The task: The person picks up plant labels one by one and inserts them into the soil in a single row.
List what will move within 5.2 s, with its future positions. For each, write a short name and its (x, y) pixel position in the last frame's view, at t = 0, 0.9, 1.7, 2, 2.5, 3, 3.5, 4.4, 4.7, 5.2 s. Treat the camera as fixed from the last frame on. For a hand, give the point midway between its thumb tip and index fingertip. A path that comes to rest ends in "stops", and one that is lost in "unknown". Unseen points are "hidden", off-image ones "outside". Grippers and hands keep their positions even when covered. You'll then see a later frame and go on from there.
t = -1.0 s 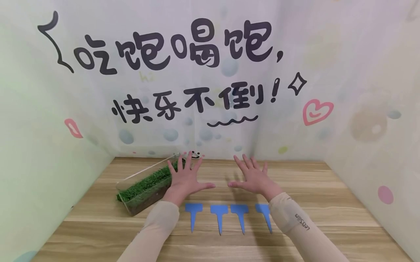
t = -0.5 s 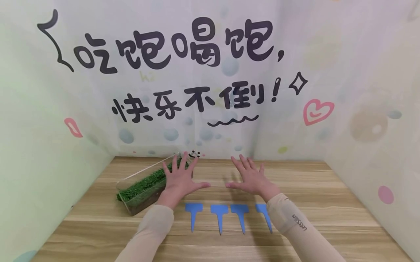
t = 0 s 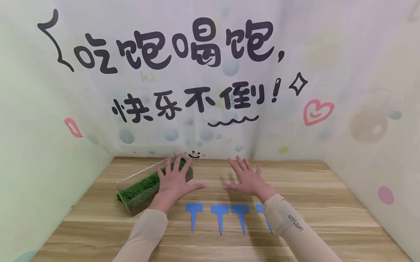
clear planter box with green grass: (152, 187) (152, 187) (152, 187) (152, 187) (152, 187) (152, 187) (152, 187) (160, 183) (165, 183) (175, 183)

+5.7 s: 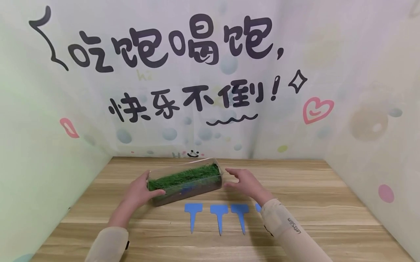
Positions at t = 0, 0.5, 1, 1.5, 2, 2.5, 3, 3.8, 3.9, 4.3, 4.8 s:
clear planter box with green grass: (185, 183) (198, 182) (210, 181) (216, 180) stops
left hand: (157, 180) (170, 177) (182, 174) (187, 172) stops
right hand: (224, 176) (232, 175) (244, 176) (249, 177) (251, 176) (251, 176) (250, 177) (246, 180) (246, 180) (245, 181) (242, 183)

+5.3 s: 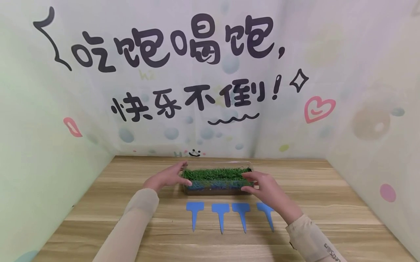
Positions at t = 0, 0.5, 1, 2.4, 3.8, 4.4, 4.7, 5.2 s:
right hand: (241, 182) (238, 184) (233, 186) (222, 196) (217, 203) (214, 204) (213, 204) (208, 206)

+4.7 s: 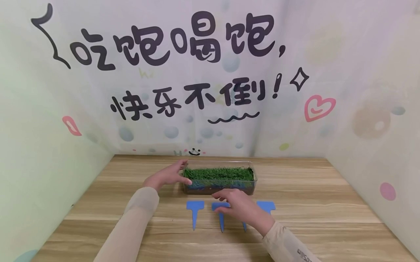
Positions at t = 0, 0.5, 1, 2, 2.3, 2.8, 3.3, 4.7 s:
right hand: (213, 203) (208, 205) (204, 208) (198, 212) (196, 214) (193, 217) stops

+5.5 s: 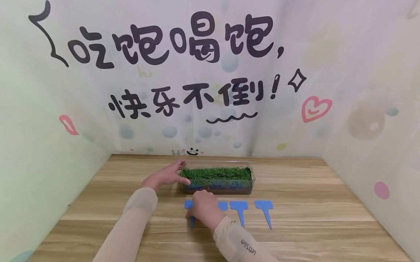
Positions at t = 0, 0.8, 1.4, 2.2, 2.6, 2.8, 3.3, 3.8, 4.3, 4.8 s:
blue T-shaped plant label: (190, 207) (189, 207) (187, 209) (187, 209) (189, 209) (190, 208) (191, 207) (191, 201) (193, 197) (195, 192)
right hand: (189, 213) (194, 210) (193, 211) (194, 218) (193, 218) (193, 217) (194, 215) (194, 208) (195, 203) (197, 198)

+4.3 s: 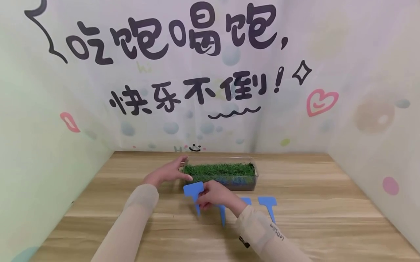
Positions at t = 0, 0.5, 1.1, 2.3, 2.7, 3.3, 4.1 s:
blue T-shaped plant label: (195, 194) (197, 189) (199, 183) (198, 175) (198, 172) (199, 170) (201, 166)
right hand: (197, 200) (199, 195) (200, 189) (200, 182) (199, 179) (200, 177) (201, 172)

